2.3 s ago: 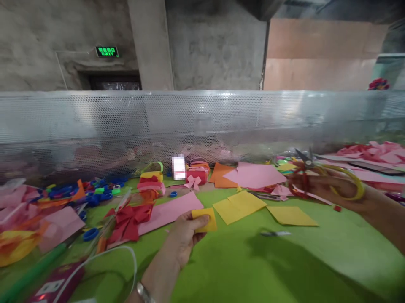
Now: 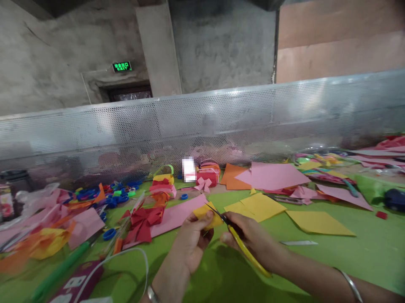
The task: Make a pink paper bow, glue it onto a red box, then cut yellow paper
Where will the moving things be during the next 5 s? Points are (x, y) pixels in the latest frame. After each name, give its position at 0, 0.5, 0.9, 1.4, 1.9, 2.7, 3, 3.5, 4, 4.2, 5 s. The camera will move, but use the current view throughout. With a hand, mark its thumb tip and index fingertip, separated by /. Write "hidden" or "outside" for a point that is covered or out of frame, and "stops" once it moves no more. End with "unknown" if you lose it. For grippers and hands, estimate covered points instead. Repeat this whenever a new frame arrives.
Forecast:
folded yellow paper piece: (208, 215) (208, 216) (209, 217) (209, 217) (209, 217) (209, 218) (213, 222) (211, 221) (211, 222) stops
scissors with yellow and red handles: (235, 233) (235, 233) (236, 230) (238, 228) (239, 226) (241, 226) (241, 229) (241, 230) (241, 231) (241, 231) (261, 213)
left hand: (214, 214)/(209, 211) (213, 215)/(209, 211) (212, 214)/(209, 210) (216, 212)/(210, 211) (217, 214)/(210, 212) (220, 217)/(215, 216) (223, 223)/(220, 220) (222, 225)/(219, 219) (220, 224)/(218, 220) (219, 225)/(218, 220) (221, 221)/(215, 218)
right hand: (218, 232)/(226, 233) (218, 232)/(230, 236) (219, 230)/(234, 234) (222, 227)/(234, 231) (224, 227)/(238, 228) (229, 229)/(242, 228) (230, 228)/(235, 229) (228, 234)/(237, 230) (228, 237)/(239, 236) (227, 237)/(238, 234) (248, 208)/(248, 209)

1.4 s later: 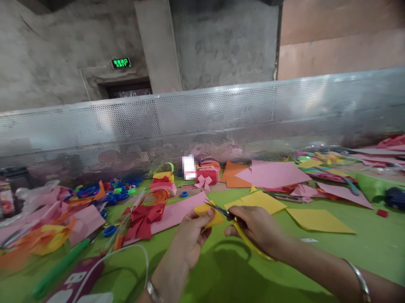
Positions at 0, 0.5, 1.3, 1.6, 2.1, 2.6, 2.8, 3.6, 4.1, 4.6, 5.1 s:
folded yellow paper piece: (209, 215) (209, 215) (209, 215) (213, 219) (211, 218) (211, 219) (211, 219) (212, 221) (225, 209) (223, 214) (224, 221)
scissors with yellow and red handles: (238, 226) (239, 224) (241, 223) (241, 226) (242, 228) (241, 228) (241, 228) (261, 211) (267, 204) stops
left hand: (216, 210)/(210, 208) (217, 211)/(210, 209) (220, 215)/(215, 214) (223, 220)/(220, 218) (222, 222)/(219, 216) (220, 222)/(218, 217) (219, 222)/(218, 217) (221, 219)/(215, 216) (208, 212)/(217, 219) (212, 212)/(223, 218) (227, 231)/(224, 215)
right hand: (222, 225)/(234, 228) (224, 224)/(237, 225) (229, 226)/(241, 225) (230, 226)/(235, 227) (228, 232)/(237, 228) (228, 234)/(239, 233) (227, 234)/(238, 232) (248, 206)/(248, 207) (229, 206)/(243, 215) (227, 214)/(238, 222) (226, 212)/(224, 220)

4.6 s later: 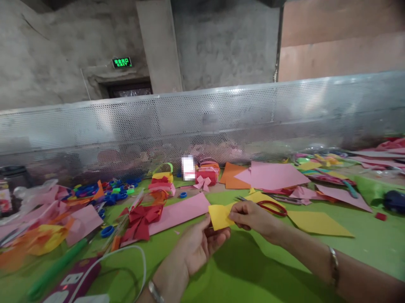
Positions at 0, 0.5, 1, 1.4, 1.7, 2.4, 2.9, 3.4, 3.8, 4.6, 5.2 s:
folded yellow paper piece: (221, 216) (223, 223) (226, 220) (227, 232) (225, 224) (212, 212) (189, 205) (190, 204) (193, 205) stops
scissors with yellow and red handles: (265, 206) (265, 206) (265, 206) (265, 206) (265, 206) (260, 215) (279, 211) (235, 227) (233, 225) (233, 226) (235, 231)
left hand: (211, 214)/(221, 220) (226, 233)/(222, 217) (218, 216)/(223, 216) (220, 221)/(221, 217) (218, 230)/(215, 212) (214, 217)/(212, 216) (192, 209)/(192, 207) (194, 209)/(193, 206) (199, 210)/(197, 207) stops
right hand: (226, 216)/(237, 224) (225, 214)/(222, 223) (230, 215)/(224, 211) (233, 222)/(221, 217) (229, 217)/(223, 211) (246, 203)/(243, 203) (263, 210)/(259, 202) (226, 234)/(233, 239) (223, 231)/(234, 236) (225, 233)/(241, 234) (228, 239)/(243, 237)

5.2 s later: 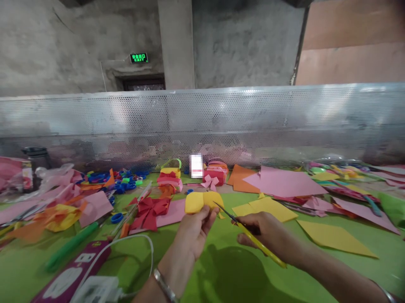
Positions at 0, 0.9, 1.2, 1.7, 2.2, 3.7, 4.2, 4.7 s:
folded yellow paper piece: (204, 202) (210, 204) (210, 205) (213, 207) (219, 210) (217, 208) (232, 221) (234, 219)
scissors with yellow and red handles: (246, 231) (245, 234) (243, 234) (244, 235) (247, 230) hidden (262, 218) (265, 214)
left hand: (208, 208)/(206, 203) (214, 211)/(212, 206) (215, 213)/(214, 209) (216, 215)/(217, 214) unknown
right hand: (237, 239)/(254, 239) (231, 234)/(244, 239) (231, 233)/(242, 239) (228, 233)/(244, 237) (229, 230)/(231, 215) unknown

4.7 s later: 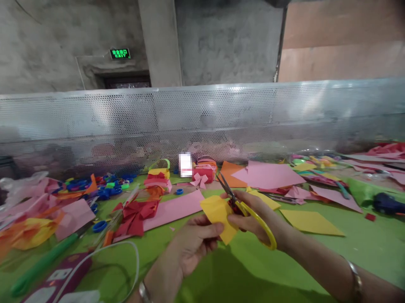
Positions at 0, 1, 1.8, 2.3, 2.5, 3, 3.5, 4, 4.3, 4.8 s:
folded yellow paper piece: (220, 216) (189, 199) (191, 201) (191, 202) (191, 202) (191, 204) (196, 205) (198, 207) (203, 208) (203, 208)
scissors with yellow and red handles: (245, 210) (225, 235) (225, 235) (226, 237) (227, 236) (228, 237) (229, 233) (230, 232) (232, 227) (232, 227)
left hand: (222, 220)/(222, 217) (197, 209)/(193, 206) (199, 208)/(195, 205) (200, 209)/(196, 207) (199, 208)/(195, 206) (192, 207)/(190, 206) (198, 208)/(196, 209) (200, 210)/(198, 210) (204, 210)/(203, 210) (207, 210)/(205, 211)
right hand: (227, 216)/(223, 200) (211, 232)/(216, 234) (214, 231)/(219, 235) (211, 233)/(222, 241) (211, 234)/(223, 241) (214, 237)/(226, 245) (214, 230)/(218, 239) (216, 231)/(220, 240) (223, 232)/(218, 211) (221, 230)/(221, 228)

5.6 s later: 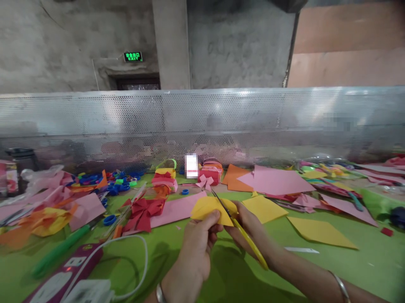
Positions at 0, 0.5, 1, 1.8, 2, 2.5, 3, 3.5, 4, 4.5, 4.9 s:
folded yellow paper piece: (214, 210) (213, 209) (214, 209) (213, 208) (214, 210) (204, 212) stops
scissors with yellow and red handles: (238, 226) (238, 226) (238, 225) (250, 213) (253, 210) (247, 219) (240, 229) stops
left hand: (219, 212)/(217, 212) (219, 213)/(217, 212) (220, 212)/(217, 211) (217, 214)/(213, 211) (218, 215)/(214, 209) (220, 211)/(212, 207) (219, 212)/(211, 201) (218, 213)/(212, 200) (218, 212)/(213, 206) (217, 213)/(213, 206) (218, 213)/(212, 202)
right hand: (226, 225)/(224, 208) (231, 226)/(226, 210) (231, 227)/(225, 208) (231, 210)/(233, 198) (232, 210)/(235, 197) (228, 217)/(229, 210) (222, 232)/(226, 220) (222, 229)/(226, 221) (223, 229)/(231, 228) (225, 228)/(234, 229) (226, 229)/(234, 230)

